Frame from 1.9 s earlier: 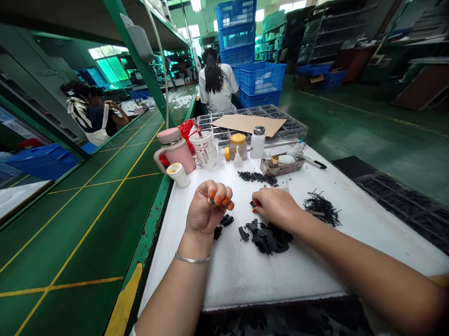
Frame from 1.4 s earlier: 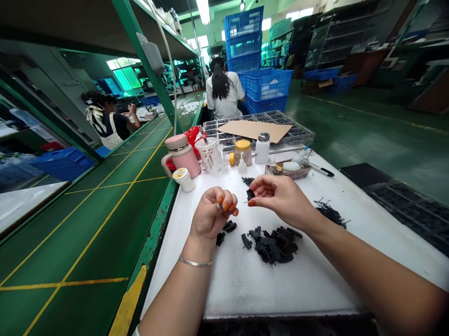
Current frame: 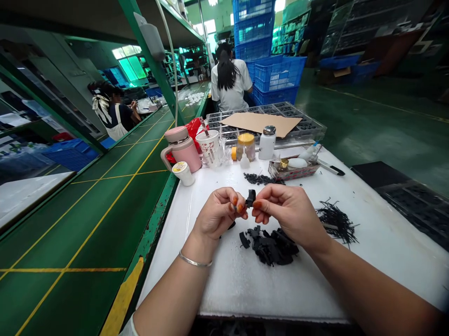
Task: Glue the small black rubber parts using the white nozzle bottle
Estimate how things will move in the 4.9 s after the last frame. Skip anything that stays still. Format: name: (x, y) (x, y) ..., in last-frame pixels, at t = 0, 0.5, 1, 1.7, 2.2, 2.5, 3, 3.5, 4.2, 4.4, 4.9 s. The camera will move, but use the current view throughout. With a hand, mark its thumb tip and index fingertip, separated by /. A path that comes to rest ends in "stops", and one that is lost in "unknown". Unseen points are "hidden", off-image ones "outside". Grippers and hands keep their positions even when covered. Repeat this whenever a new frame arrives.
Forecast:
tiny dark insert piece: (232, 207) (234, 209) (233, 208) (242, 196) (245, 203) (245, 204) hidden hidden hidden hidden hidden
left hand: (239, 206)/(231, 206) (238, 207)/(231, 207) (238, 207)/(233, 207) (243, 198)/(241, 194) (250, 205)/(249, 202) (250, 205)/(248, 202) (252, 205)/(249, 202) stops
right hand: (250, 202)/(256, 207) (249, 210)/(255, 209) (253, 202)/(258, 207) (257, 196)/(263, 207) (255, 208)/(262, 211) (262, 205)/(263, 210) (262, 204)/(265, 208) (262, 204)/(264, 209) (262, 205)/(264, 213) stops

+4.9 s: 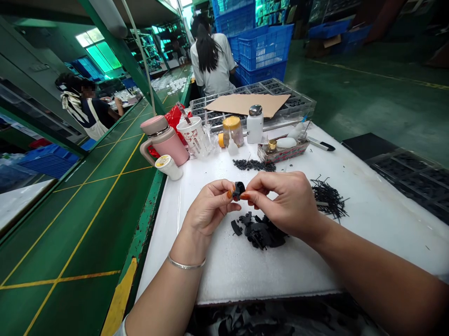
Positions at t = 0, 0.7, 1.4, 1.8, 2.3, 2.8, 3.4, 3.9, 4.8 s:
small curved black rubber part: (239, 189) (239, 176) (236, 178) (236, 180) (236, 180) (239, 180) (232, 178) stops
left hand: (238, 193)/(234, 193) (230, 182)/(226, 173) (234, 184)/(225, 174) (233, 184)/(224, 173) (232, 186)/(228, 178) (234, 185)/(229, 179) (228, 182)/(222, 176) stops
right hand: (245, 192)/(248, 199) (242, 180)/(245, 187) (235, 185)/(237, 193) (233, 189)/(234, 194) (232, 188)/(234, 195) (233, 189)/(234, 194) (233, 190)/(230, 191) (233, 191)/(234, 196) (234, 190)/(231, 196)

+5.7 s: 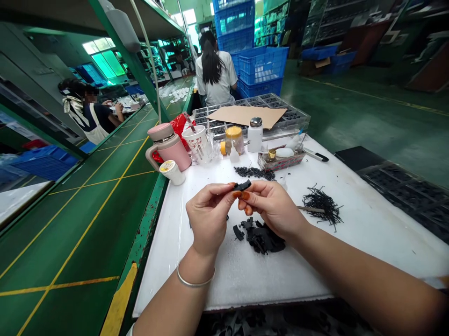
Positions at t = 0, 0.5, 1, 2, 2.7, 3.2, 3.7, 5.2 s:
small curved black rubber part: (243, 186) (247, 192) (247, 192) (250, 196) (244, 189) (245, 187) stops
left hand: (238, 193)/(233, 187) (239, 201)/(226, 185) (243, 202)/(238, 187) (244, 200)/(245, 194) (236, 190)/(236, 184) (235, 188)/(239, 187) (235, 188)/(238, 187) (238, 193)/(242, 192)
right hand: (240, 195)/(238, 199) (241, 197)/(239, 202) (241, 195)/(239, 199) (241, 196)/(236, 199) (241, 199)/(237, 198) (240, 194)/(246, 203) (244, 192)/(249, 203) (246, 190)/(252, 204)

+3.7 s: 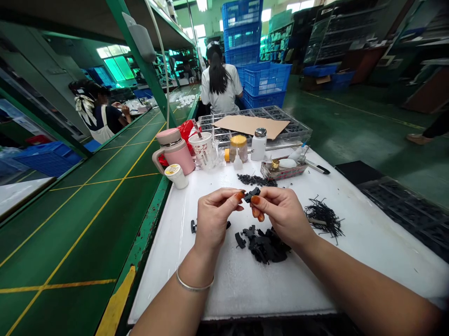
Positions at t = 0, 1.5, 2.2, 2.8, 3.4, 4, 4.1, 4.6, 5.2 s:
left hand: (242, 194)/(244, 194) (244, 200)/(248, 199) (250, 206)/(247, 195) (248, 204)/(246, 194) (246, 200)/(246, 191) (239, 198)/(241, 190) (239, 200)/(242, 191) (245, 205)/(253, 198) (250, 205)/(252, 197)
right hand: (250, 200)/(255, 211) (252, 197)/(257, 211) (252, 195)/(258, 213) (251, 196)/(253, 207) (250, 195)/(251, 207) (248, 197)/(242, 201) (247, 200)/(244, 193) (252, 197)/(249, 194) (253, 198)/(252, 195)

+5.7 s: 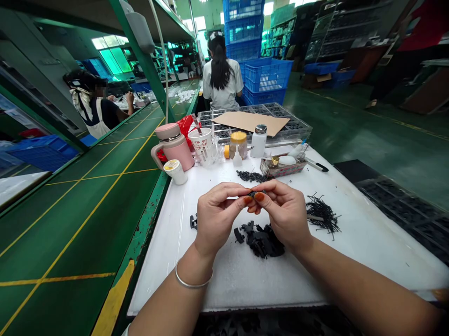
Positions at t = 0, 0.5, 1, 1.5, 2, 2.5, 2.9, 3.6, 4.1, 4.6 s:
left hand: (251, 198)/(254, 192) (249, 200)/(251, 192) (241, 191)/(240, 185) (244, 192)/(243, 187) (242, 192)/(242, 187) (241, 190)/(239, 185) (238, 191)/(238, 188) stops
right hand: (254, 194)/(254, 192) (253, 193)/(252, 193) (245, 200)/(243, 196) (249, 195)/(248, 198) (249, 194)/(248, 196) (246, 198)/(248, 199) (245, 201)/(248, 201) (247, 200)/(251, 203) stops

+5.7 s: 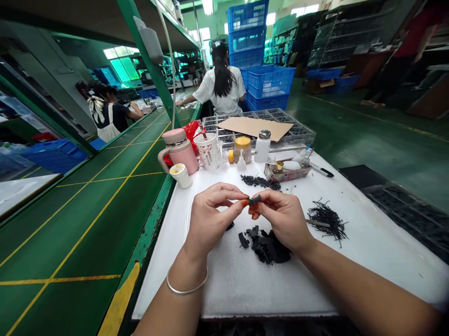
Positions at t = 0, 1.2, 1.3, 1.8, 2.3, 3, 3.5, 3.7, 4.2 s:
left hand: (248, 203)/(251, 199) (254, 207)/(255, 203) (253, 208)/(254, 203) (250, 205)/(248, 202) (246, 202)/(240, 182) (246, 202)/(240, 183) (245, 202)/(240, 186) (243, 202)/(237, 185) (250, 203)/(246, 188)

